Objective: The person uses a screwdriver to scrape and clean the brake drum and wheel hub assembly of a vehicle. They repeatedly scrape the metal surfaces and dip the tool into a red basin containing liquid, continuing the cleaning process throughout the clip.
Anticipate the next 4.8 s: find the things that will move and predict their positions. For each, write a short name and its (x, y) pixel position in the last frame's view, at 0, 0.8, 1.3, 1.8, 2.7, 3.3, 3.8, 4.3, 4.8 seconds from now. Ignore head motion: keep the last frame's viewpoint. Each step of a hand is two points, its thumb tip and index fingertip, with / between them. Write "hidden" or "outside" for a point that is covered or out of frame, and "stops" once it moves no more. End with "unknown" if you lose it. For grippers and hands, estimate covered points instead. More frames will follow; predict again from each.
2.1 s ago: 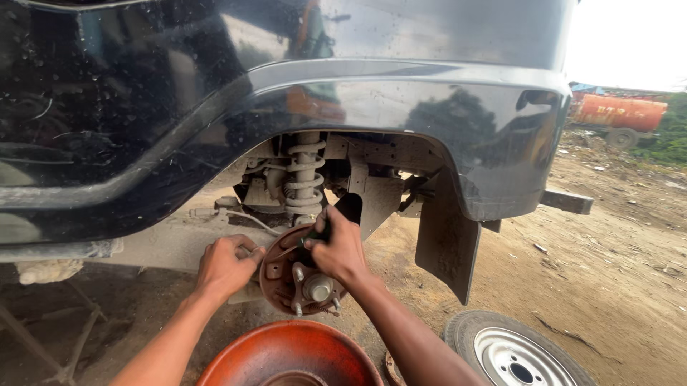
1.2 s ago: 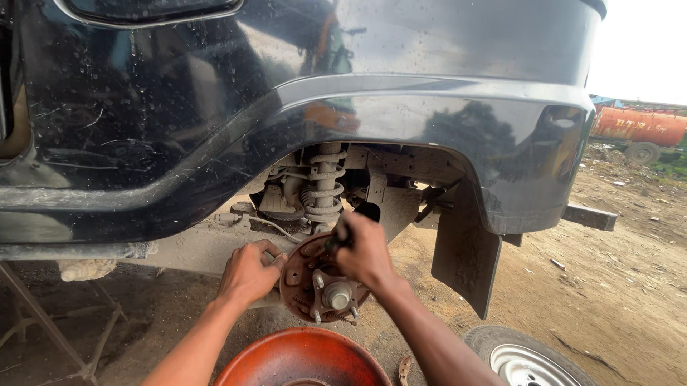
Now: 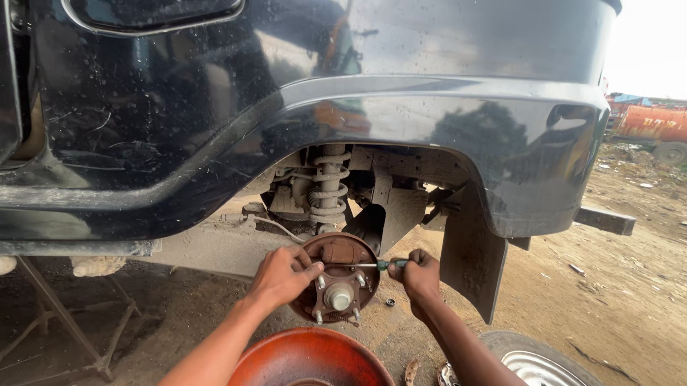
green-handled screwdriver: (380, 265) (409, 244) (382, 256) (381, 248) (382, 249) (380, 252) (381, 252) (378, 251) (379, 259)
left hand: (319, 270)/(311, 270) (326, 274)/(322, 300) (327, 275)/(313, 298) stops
right hand: (401, 263)/(407, 264) (435, 240)/(439, 238) (407, 248)/(411, 249) (402, 245)/(408, 244) (407, 245)/(410, 246) (403, 249)/(415, 252) (405, 248)/(412, 251) (403, 250)/(415, 251) (403, 255)/(412, 256)

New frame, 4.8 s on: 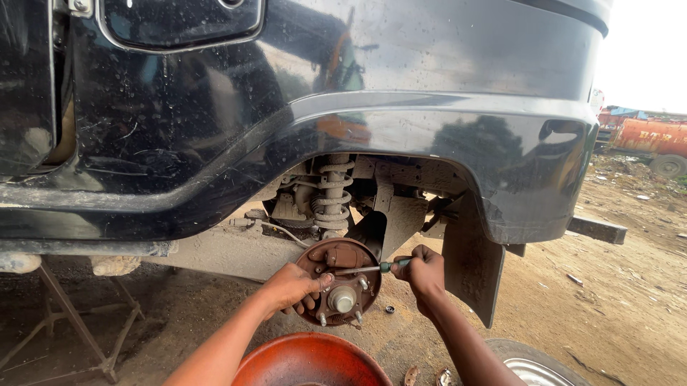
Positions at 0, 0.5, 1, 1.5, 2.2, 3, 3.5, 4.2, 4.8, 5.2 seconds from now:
green-handled screwdriver: (382, 267) (389, 277) (418, 285) (411, 269) (406, 264) (390, 259) (384, 268) (354, 275) (378, 269) (382, 273)
left hand: (332, 282)/(313, 301) (324, 261)/(311, 286) (334, 271)/(313, 271) (324, 269)/(315, 263) (331, 266)/(316, 262) (334, 262)/(315, 265) (341, 268)/(317, 236) (346, 270)/(324, 251) (348, 265)/(324, 249) (345, 265)/(328, 252)
right hand: (406, 263)/(414, 264) (413, 274)/(419, 274) (444, 277)/(442, 279) (435, 263)/(441, 266) (432, 259)/(433, 261) (404, 262)/(426, 262) (392, 270)/(393, 266) (359, 288)/(360, 281) (384, 271)/(386, 275) (391, 279)/(386, 275)

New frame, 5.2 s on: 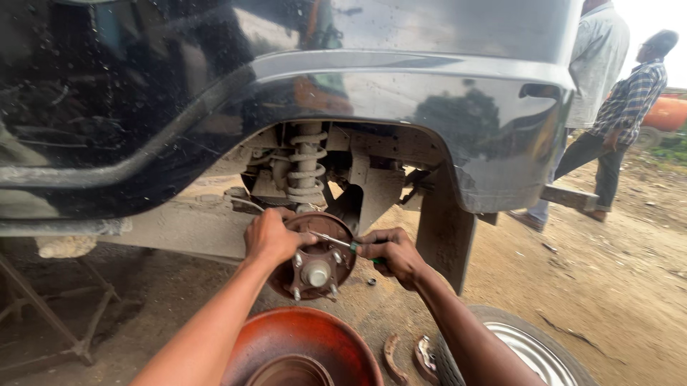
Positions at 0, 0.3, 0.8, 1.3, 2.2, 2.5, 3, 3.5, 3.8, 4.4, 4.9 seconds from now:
green-handled screwdriver: (352, 247) (349, 245) (324, 243) (307, 248) (310, 249) (315, 248) (316, 257) (327, 258) (346, 251) (359, 253) (372, 253)
left hand: (314, 239)/(298, 228) (312, 246)/(292, 222) (300, 245)/(294, 223) (297, 249)/(293, 231) (291, 244)/(290, 222) (292, 247)/(298, 229) (273, 233)/(300, 224) (276, 233)/(298, 227) (284, 238)/(297, 224) (292, 243)/(292, 226) (292, 244)/(294, 226)
right hand: (360, 252)/(356, 248) (356, 248)/(352, 245) (339, 248)/(330, 233) (316, 262)/(312, 246) (318, 254)/(315, 250) (319, 257)/(316, 247) (325, 267)/(319, 256) (327, 263)/(321, 255) (352, 259)/(346, 248) (365, 260)/(364, 254) (379, 259)/(377, 255)

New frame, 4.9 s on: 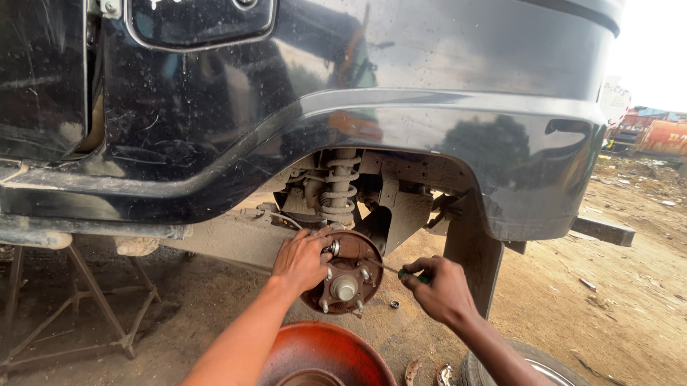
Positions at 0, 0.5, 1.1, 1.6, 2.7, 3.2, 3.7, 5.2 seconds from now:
green-handled screwdriver: (401, 273) (403, 277) (402, 276) (420, 271) (363, 281) (363, 277) (363, 272) (382, 279)
right hand: (409, 280)/(406, 276) (408, 286)/(407, 282) (410, 286)/(408, 282) (422, 276)/(415, 269) (368, 290)/(364, 282) (371, 287)/(365, 275) (372, 282)/(362, 269) (390, 286)/(390, 281)

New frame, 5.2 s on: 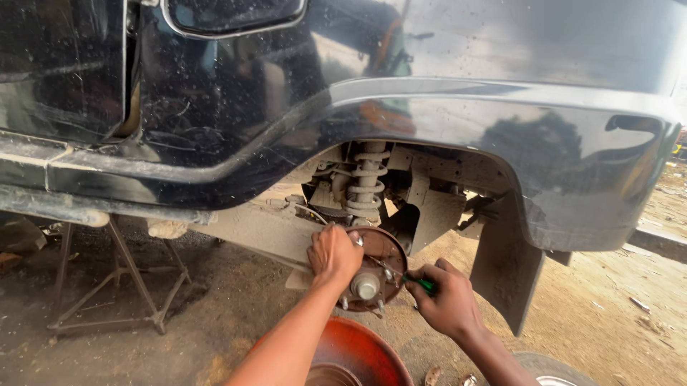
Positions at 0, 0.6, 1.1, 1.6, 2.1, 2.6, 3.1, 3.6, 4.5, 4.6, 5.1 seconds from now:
green-handled screwdriver: (406, 278) (412, 277) (403, 258) (384, 260) (409, 257) (392, 250) (400, 255) (389, 255) (389, 261) (390, 262) (428, 276)
small metal wheel-cylinder piston: (357, 241) (357, 241) (357, 241) (357, 241) (352, 245) (352, 242) (343, 243) (336, 249) (342, 256) (343, 257) hidden
black rubber dust boot: (350, 237) (345, 241) (341, 238) (317, 349) hidden hidden hidden hidden hidden hidden hidden
left hand: (354, 247)/(351, 245) (345, 248)/(339, 246) (342, 245)/(335, 247) (319, 287)/(323, 276) (351, 256)/(355, 237) (348, 252)/(353, 237) (342, 253)/(344, 238) (327, 245)/(343, 248) (332, 248)/(346, 254) (334, 248)/(347, 253) (331, 334)/(327, 336)
right hand: (414, 285)/(413, 280) (419, 282)/(415, 278) (404, 265)/(408, 258) (387, 260)/(386, 251) (417, 261)/(418, 256) (398, 255)/(399, 251) (409, 259)/(407, 256) (399, 258)/(399, 255) (401, 261)/(399, 260) (403, 264)/(400, 264) (438, 275)/(436, 273)

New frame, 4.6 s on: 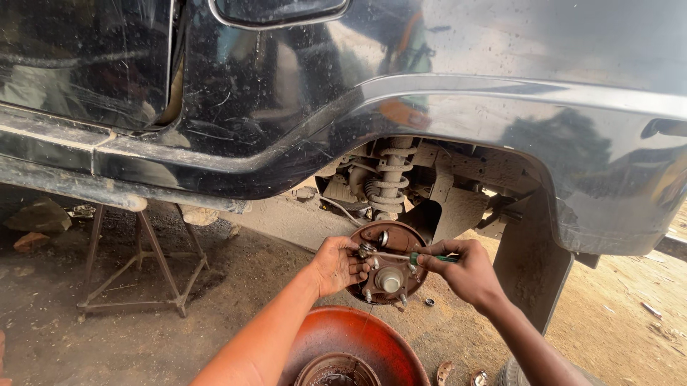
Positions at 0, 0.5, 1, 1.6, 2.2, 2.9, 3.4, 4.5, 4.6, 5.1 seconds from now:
green-handled screwdriver: (412, 258) (450, 275) (463, 269) (466, 272) (457, 264) (448, 229) (432, 236) (385, 239) (379, 234) (347, 207)
left hand: (354, 242)/(367, 248) (348, 326)/(344, 327) (376, 240)/(369, 220) (371, 239)/(351, 221) (289, 242)/(283, 229) (397, 250)/(378, 224) (400, 247)/(383, 232) (382, 241)/(381, 235) (378, 236)/(375, 231) (372, 223)/(375, 227)
right hand: (425, 260)/(422, 261) (460, 273)/(458, 272) (473, 269)/(471, 265) (475, 272)/(475, 271) (465, 265)/(467, 261) (440, 219)/(462, 211) (423, 227)/(446, 226) (386, 256)/(383, 245) (381, 244)/(382, 228) (364, 216)/(364, 206)

